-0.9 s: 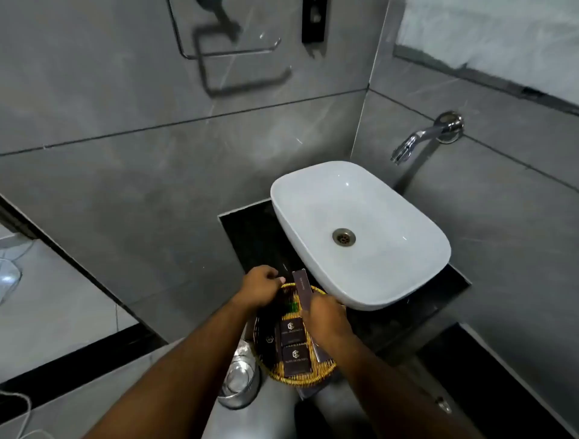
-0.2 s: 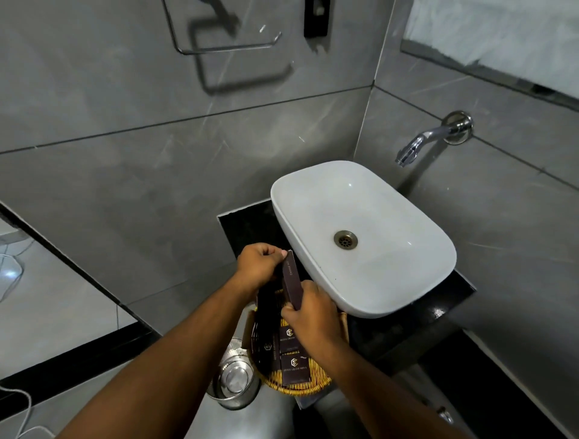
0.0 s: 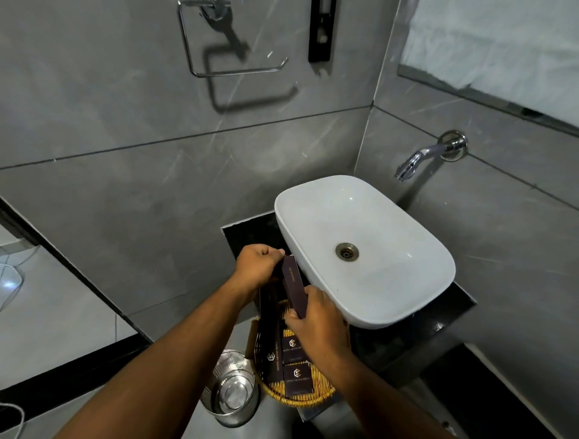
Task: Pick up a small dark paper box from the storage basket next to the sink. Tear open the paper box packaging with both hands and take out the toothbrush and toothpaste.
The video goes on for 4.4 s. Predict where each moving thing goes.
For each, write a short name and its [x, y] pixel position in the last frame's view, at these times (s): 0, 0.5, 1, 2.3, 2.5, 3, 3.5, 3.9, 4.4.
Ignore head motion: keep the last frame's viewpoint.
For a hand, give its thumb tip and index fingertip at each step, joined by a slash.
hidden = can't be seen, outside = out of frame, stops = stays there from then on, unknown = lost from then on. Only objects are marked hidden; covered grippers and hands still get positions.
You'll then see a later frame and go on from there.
long dark paper box: [298, 298] [304, 286] [307, 276] [269, 259] [269, 252] [271, 250] [267, 257] [243, 279] [222, 291]
white toothbrush: hidden hidden hidden hidden hidden hidden hidden [306, 282] [316, 262]
small red and blue toothpaste tube: hidden hidden hidden hidden hidden hidden [321, 297] [313, 276] [337, 251]
left hand: [283, 250]/[284, 262] [296, 234]/[284, 256] [296, 215]/[294, 227] [292, 266]/[295, 263] [289, 270]/[279, 263] [300, 277]/[283, 268] [289, 281]/[282, 273] [264, 283]/[261, 271] [234, 286]/[232, 281]
right hand: [288, 309]/[300, 292] [292, 296]/[308, 277] [294, 282]/[312, 261] [319, 264]/[309, 266] [311, 271]/[298, 271] [310, 268]/[295, 271] [314, 272]/[298, 282] [318, 277]/[318, 277] [336, 252]/[336, 248]

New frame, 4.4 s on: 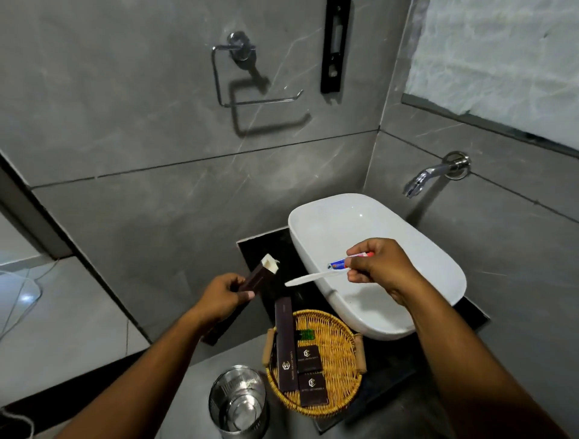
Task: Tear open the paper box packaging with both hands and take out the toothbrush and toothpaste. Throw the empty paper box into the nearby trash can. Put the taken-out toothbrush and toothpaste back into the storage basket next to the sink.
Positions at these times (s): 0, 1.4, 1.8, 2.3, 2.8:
white toothbrush: [329, 272] [297, 338] [328, 336] [330, 354] [325, 352]
small red and blue toothpaste tube: [349, 262] [293, 304] [304, 325] [295, 330] [314, 340]
left hand: [252, 295]/[251, 290] [295, 320]/[300, 318] [304, 333]/[304, 335] [295, 336]/[297, 339] [315, 345]/[317, 351]
right hand: [348, 263]/[348, 259] [297, 315]/[287, 305] [331, 307]/[324, 305] [313, 318]/[313, 315] [320, 325]/[322, 332]

